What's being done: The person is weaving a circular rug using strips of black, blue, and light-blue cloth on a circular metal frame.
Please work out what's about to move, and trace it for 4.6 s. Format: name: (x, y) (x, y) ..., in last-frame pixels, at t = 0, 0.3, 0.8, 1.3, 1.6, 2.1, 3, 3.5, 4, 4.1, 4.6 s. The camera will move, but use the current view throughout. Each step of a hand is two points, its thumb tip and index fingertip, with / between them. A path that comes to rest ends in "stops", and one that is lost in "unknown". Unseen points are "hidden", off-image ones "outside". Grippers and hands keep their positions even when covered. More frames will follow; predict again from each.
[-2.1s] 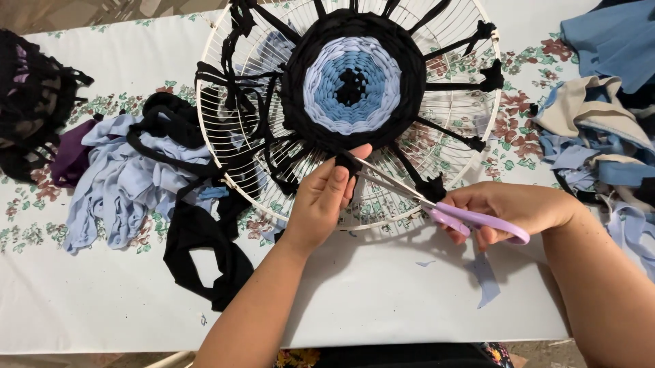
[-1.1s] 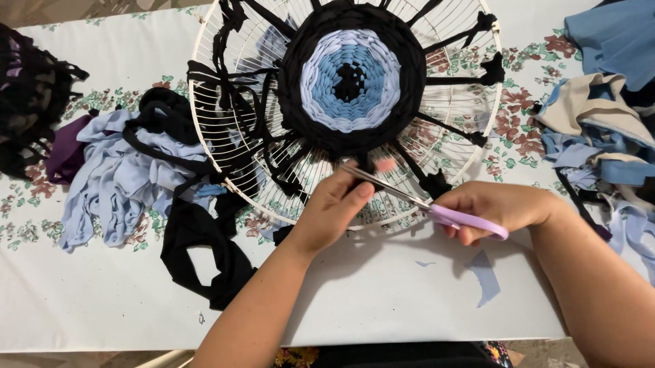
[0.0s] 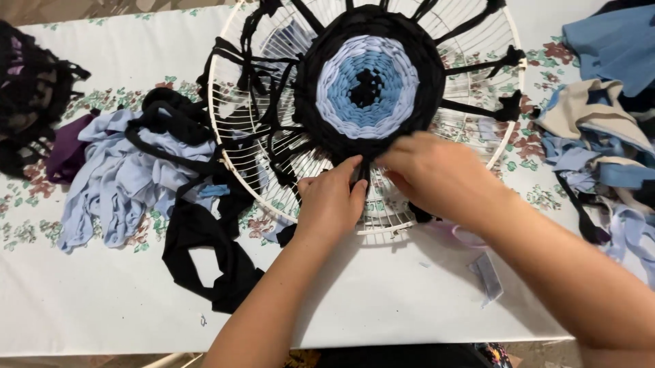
black cloth strip: (363, 174) (368, 171) (367, 172) (368, 165) (370, 166) (377, 164) (372, 167) (366, 163) (366, 168) (367, 163) (354, 195)
left hand: (365, 186)/(359, 161) (372, 185)/(367, 162) (358, 171)/(353, 167) (360, 159)/(358, 143) (360, 167)/(366, 154) (371, 169)/(377, 148) (366, 169)/(367, 153) (357, 166)/(360, 150) (356, 161)/(355, 155) (354, 156)/(355, 149) (347, 138)/(360, 147)
right hand: (392, 179)/(387, 164) (384, 171)/(379, 157) (382, 169)/(382, 161) (385, 173)/(380, 161) (385, 163)/(397, 158) (388, 159)/(392, 152) (384, 172)/(386, 160) (371, 184)/(384, 179) (381, 168)/(383, 166) (378, 186)/(388, 184) (378, 221)/(383, 215)

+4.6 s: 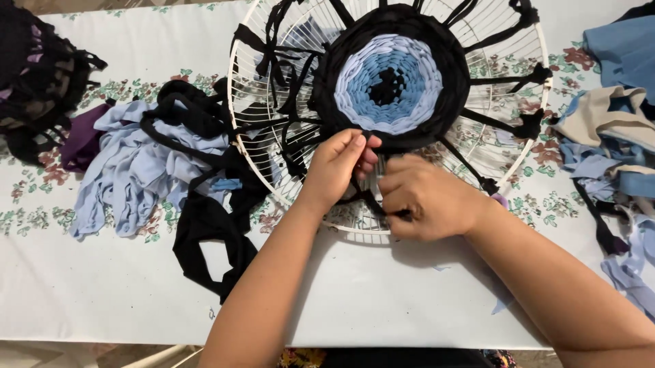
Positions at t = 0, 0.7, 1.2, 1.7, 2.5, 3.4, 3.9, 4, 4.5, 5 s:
black cloth strip: (366, 194) (394, 169) (382, 169) (382, 154) (388, 148) (391, 148) (383, 150) (383, 152) (384, 162) (386, 156)
left hand: (360, 136)/(372, 147) (387, 182)/(373, 181) (378, 171)/(369, 171) (379, 153)/(369, 154) (376, 149)/(367, 152) (383, 158)/(376, 151) (378, 154)/(374, 152) (369, 156)/(363, 155) (370, 171)/(358, 168) (370, 161)/(373, 164)
right hand: (391, 221)/(396, 215) (393, 164)/(386, 151) (392, 167)/(382, 149) (398, 162)/(395, 134) (442, 114)/(446, 120) (453, 134)/(464, 117) (399, 152)/(399, 143) (404, 157)/(401, 148) (402, 170)/(410, 164) (395, 173)/(408, 166)

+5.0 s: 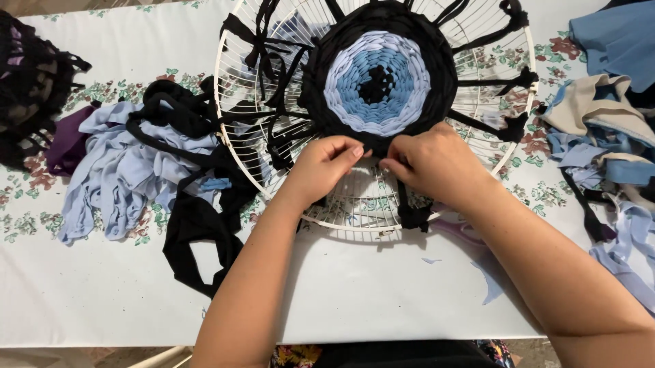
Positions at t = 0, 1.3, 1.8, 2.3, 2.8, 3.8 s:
black cloth strip: (376, 150) (377, 158) (370, 153) (378, 146) (374, 145) (361, 142)
left hand: (360, 155)/(364, 159) (377, 165)/(372, 158) (380, 165)/(378, 159) (370, 156)/(369, 149) (358, 144)/(349, 159) (299, 111)/(310, 142)
right hand: (385, 167)/(398, 160) (390, 167)/(387, 158) (394, 159)/(383, 142) (403, 147)/(396, 156) (404, 132)/(406, 152) (420, 104)/(435, 119)

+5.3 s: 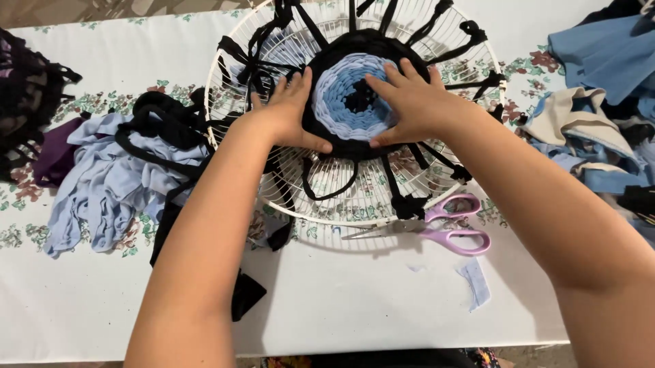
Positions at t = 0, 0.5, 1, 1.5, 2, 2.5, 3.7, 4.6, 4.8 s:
purple-handled scissors: (422, 228) (422, 228) (422, 228) (422, 228) (422, 228) (429, 226) (380, 150) (431, 146) (413, 156)
black cloth strip: (333, 192) (358, 150) (358, 163) (355, 161) (353, 167) (339, 157) (327, 138) (317, 131) (322, 130)
left hand: (327, 161)/(305, 71) (351, 165)/(335, 160) (359, 184)/(341, 174) (344, 166)/(349, 163) (364, 172)/(352, 189) (341, 150)/(338, 150) (329, 141)/(327, 140) (316, 131)/(315, 130) (316, 132)/(316, 130)
right hand: (377, 153)/(369, 78) (388, 158)/(376, 139) (382, 169)/(379, 159) (390, 151)/(401, 153) (347, 227)/(357, 219) (453, 239)/(442, 214) (415, 172)/(428, 144) (467, 166)/(487, 135) (451, 179)/(473, 149)

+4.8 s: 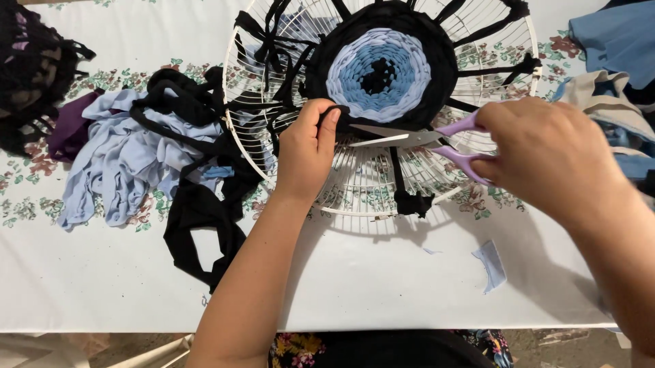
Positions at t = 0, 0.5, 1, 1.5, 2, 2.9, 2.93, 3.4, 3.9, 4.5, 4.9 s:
purple-handled scissors: (432, 137) (399, 137) (399, 141) (417, 234) (418, 225) stops
black cloth strip: (338, 112) (342, 122) (346, 121) (199, 113) (212, 97) hidden hidden hidden hidden hidden hidden
left hand: (335, 111)/(334, 110) (351, 122)/(349, 122) (355, 126)/(356, 123) (212, 110)/(201, 98) (226, 94)/(204, 72) (405, 198)/(393, 192) (404, 197)/(392, 191) (412, 194)/(395, 188) (403, 199)/(395, 184) (397, 189)/(403, 171) (392, 177)/(383, 179)
right hand: (469, 162)/(493, 131) (416, 152)/(440, 127) (431, 160)/(452, 141) (456, 245)/(449, 204) (454, 229)/(445, 201) (430, 196)/(414, 181) (428, 194)/(414, 181) (423, 191)/(421, 184) (416, 200)/(414, 186) (411, 203)/(413, 195) (429, 205)/(424, 202)

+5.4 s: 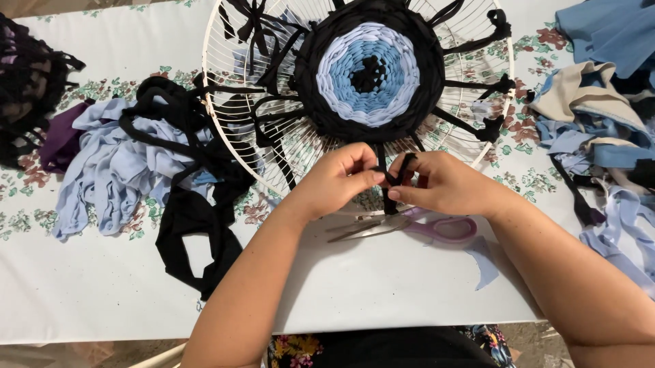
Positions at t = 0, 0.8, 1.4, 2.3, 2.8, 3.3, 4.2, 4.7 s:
black cloth strip: (391, 182) (381, 177) (362, 201) (364, 189) (360, 183) (357, 180) (363, 182) (363, 151)
left hand: (383, 177)/(371, 178) (373, 157)/(372, 161) (376, 174)/(374, 165) (366, 151)/(372, 147) (362, 151)/(365, 150) (364, 152)/(367, 142) (377, 166)/(364, 157) (369, 152)/(370, 141)
right hand: (393, 197)/(392, 188) (383, 199)/(392, 191) (386, 182)/(388, 177) (388, 142)/(389, 131) (393, 153)/(377, 146) (391, 140)/(385, 132) (383, 150)/(385, 143) (399, 121)/(397, 128)

